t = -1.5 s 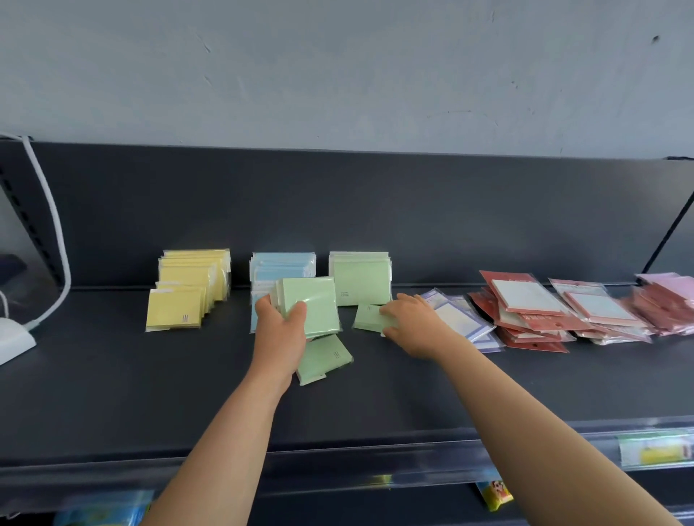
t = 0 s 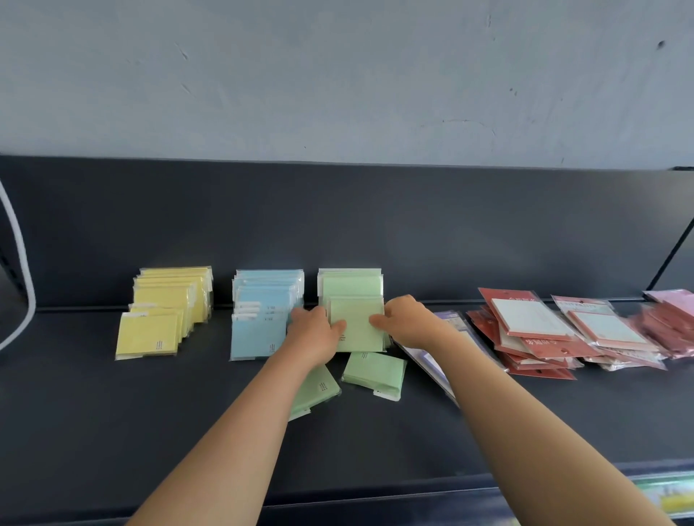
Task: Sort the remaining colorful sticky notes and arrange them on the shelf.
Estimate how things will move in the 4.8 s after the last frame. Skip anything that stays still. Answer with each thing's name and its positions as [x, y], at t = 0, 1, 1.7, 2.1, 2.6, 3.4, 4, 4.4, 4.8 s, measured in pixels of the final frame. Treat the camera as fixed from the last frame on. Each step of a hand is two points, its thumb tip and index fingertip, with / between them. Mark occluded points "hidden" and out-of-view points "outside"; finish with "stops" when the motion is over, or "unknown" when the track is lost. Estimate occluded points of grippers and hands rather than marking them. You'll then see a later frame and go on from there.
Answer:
stack of large green sticky notes: [355, 323] [352, 313] [353, 315] [352, 314] [353, 307] stops
small green sticky note pack: [314, 389] [314, 389] [314, 389] [314, 389] [317, 393] [302, 374] [340, 351] [341, 342] [358, 354]
small green sticky note pack: [374, 373] [374, 373] [374, 373] [374, 373] [374, 373] [381, 364] [378, 345] [375, 341] [365, 374]
left hand: [343, 317]/[332, 325] [341, 314]/[319, 290] [343, 329]/[332, 318] [337, 313]/[325, 314] [338, 361]/[320, 331] [294, 375]/[292, 353] [331, 345]/[335, 335] [350, 342]/[340, 330] [349, 364]/[342, 338]
right hand: [373, 317]/[395, 326] [366, 311]/[383, 290] [365, 321]/[380, 317] [373, 315]/[382, 313] [413, 342]/[424, 350] [387, 359]/[387, 342] [379, 344]/[383, 341] [372, 341]/[382, 324] [377, 368]/[367, 323]

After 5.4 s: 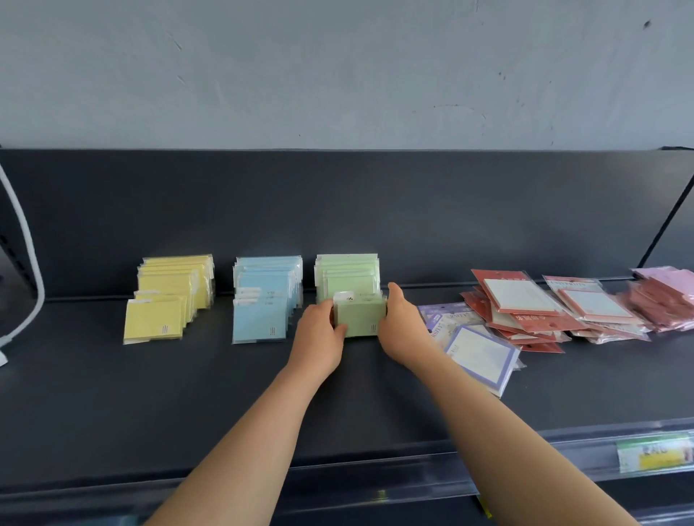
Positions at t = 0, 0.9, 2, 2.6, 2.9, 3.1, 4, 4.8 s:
bunch of purple sticky note packs: [475, 349] [475, 349] [479, 352] [469, 362] [459, 367] [452, 365] [380, 379] [367, 375]
left hand: [344, 322]/[338, 308] [345, 324]/[335, 306] [460, 356]/[428, 343] [444, 350]/[411, 337] [423, 360]/[419, 346] [426, 355]/[409, 340] [361, 368]/[364, 353] [344, 362]/[334, 344]
right hand: [391, 322]/[387, 296] [372, 324]/[376, 314] [497, 357]/[493, 348] [501, 365]/[476, 362] [505, 367]/[479, 358] [508, 367]/[476, 367] [465, 365]/[443, 348] [442, 347]/[457, 342]

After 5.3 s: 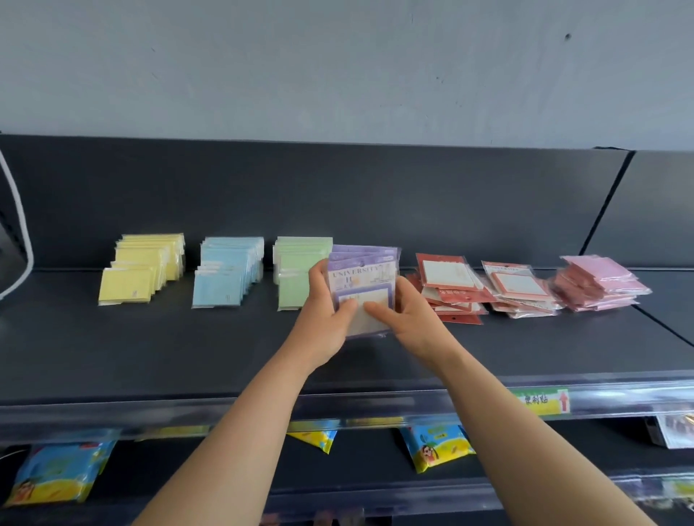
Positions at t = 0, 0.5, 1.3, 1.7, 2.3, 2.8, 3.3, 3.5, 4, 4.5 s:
bunch of purple sticky note packs: [362, 291] [360, 304] [372, 245] stops
bunch of red sticky note packs: [448, 285] [448, 285] [448, 285] [448, 285] [448, 285] [448, 285] [450, 280] [439, 281] [423, 296] [423, 292]
left hand: [353, 299]/[335, 258] [346, 322]/[335, 293] [356, 256]/[353, 245] [357, 258]/[349, 247] [361, 254]/[352, 248] [379, 247]/[369, 229] [435, 265]/[424, 284] [441, 276]/[422, 276] [417, 297]/[411, 286] [421, 300]/[414, 284]
right hand: [365, 303]/[371, 282] [374, 320]/[380, 289] [394, 253]/[390, 251] [385, 256]/[390, 252] [389, 252]/[397, 248] [430, 250]/[436, 232] [463, 285]/[467, 287] [462, 291]/[458, 289] [468, 297]/[458, 295] [478, 287]/[470, 296]

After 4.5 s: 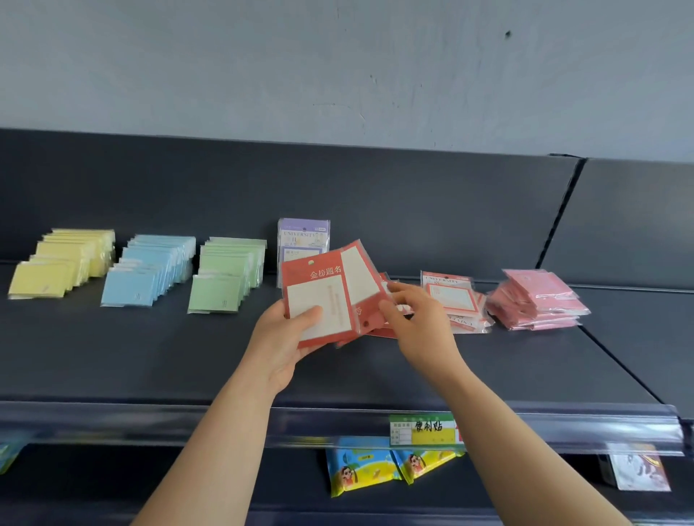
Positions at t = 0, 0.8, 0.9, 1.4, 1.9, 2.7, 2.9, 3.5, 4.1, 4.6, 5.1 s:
bunch of red sticky note packs: [322, 300] [296, 316] [287, 315] [297, 315] [287, 311] [285, 309] [284, 311] [284, 312] [295, 299] [283, 307] [291, 312]
left hand: [322, 309]/[319, 291] [287, 314]/[293, 301] [281, 316]/[289, 301] [292, 313]/[303, 302] [278, 311]/[271, 300] [276, 310]/[267, 298] [274, 309]/[267, 298] [274, 308]/[267, 298] [285, 306]/[283, 289] [278, 311]/[270, 298] [289, 300]/[293, 295]
right hand: [383, 298]/[376, 307] [377, 310]/[374, 305] [369, 314]/[371, 300] [342, 325]/[346, 306] [368, 316]/[374, 292] [368, 322]/[378, 302] [368, 323]/[377, 304] [359, 321]/[390, 288] [358, 301]/[357, 312] [346, 329]/[371, 304] [340, 330]/[319, 306]

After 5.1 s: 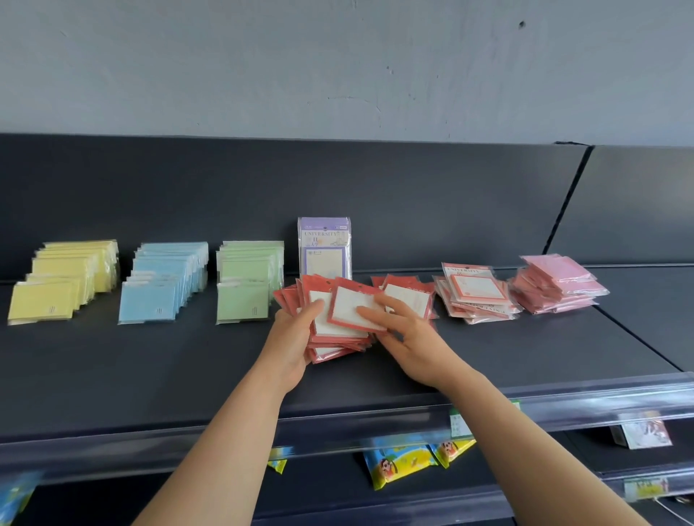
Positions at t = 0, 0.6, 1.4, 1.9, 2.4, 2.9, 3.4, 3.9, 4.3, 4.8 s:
left hand: [326, 303]/[327, 297] [330, 314]/[308, 302] [337, 317]/[303, 302] [326, 316]/[292, 300] [337, 303]/[286, 293] [327, 307]/[281, 298] [328, 309]/[285, 297] [326, 312]/[287, 299] [331, 317]/[297, 297] [342, 313]/[298, 295]
right hand: [382, 329]/[358, 306] [425, 298]/[418, 297] [400, 301]/[408, 299] [402, 296]/[410, 301] [370, 315]/[361, 310] [401, 315]/[403, 328] [393, 351]/[425, 322] [433, 303]/[439, 274] [400, 323]/[409, 290] [365, 301]/[405, 270]

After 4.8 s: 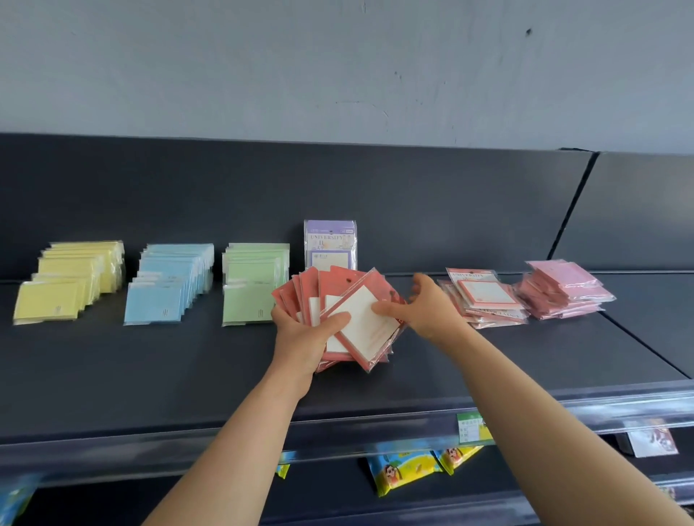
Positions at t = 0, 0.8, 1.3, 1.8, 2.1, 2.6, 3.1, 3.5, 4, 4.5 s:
bunch of red sticky note packs: [345, 317] [398, 308] [399, 304] [398, 305] [401, 299] [406, 283] [395, 257] stops
left hand: [348, 316]/[304, 297] [412, 329]/[373, 271] [410, 307]/[374, 261] [415, 329]/[375, 275] [406, 331]/[378, 279] [398, 303]/[382, 272] [387, 267]/[374, 256] [383, 273]/[368, 257] [384, 277]/[369, 261] [387, 284]/[371, 268]
right hand: [372, 305]/[412, 274] [397, 331]/[429, 265] [403, 317]/[432, 258] [406, 326]/[413, 280] [405, 330]/[404, 295] [413, 305]/[413, 280] [405, 271]/[408, 254] [404, 272]/[409, 259] [401, 277]/[415, 262] [404, 289]/[418, 269]

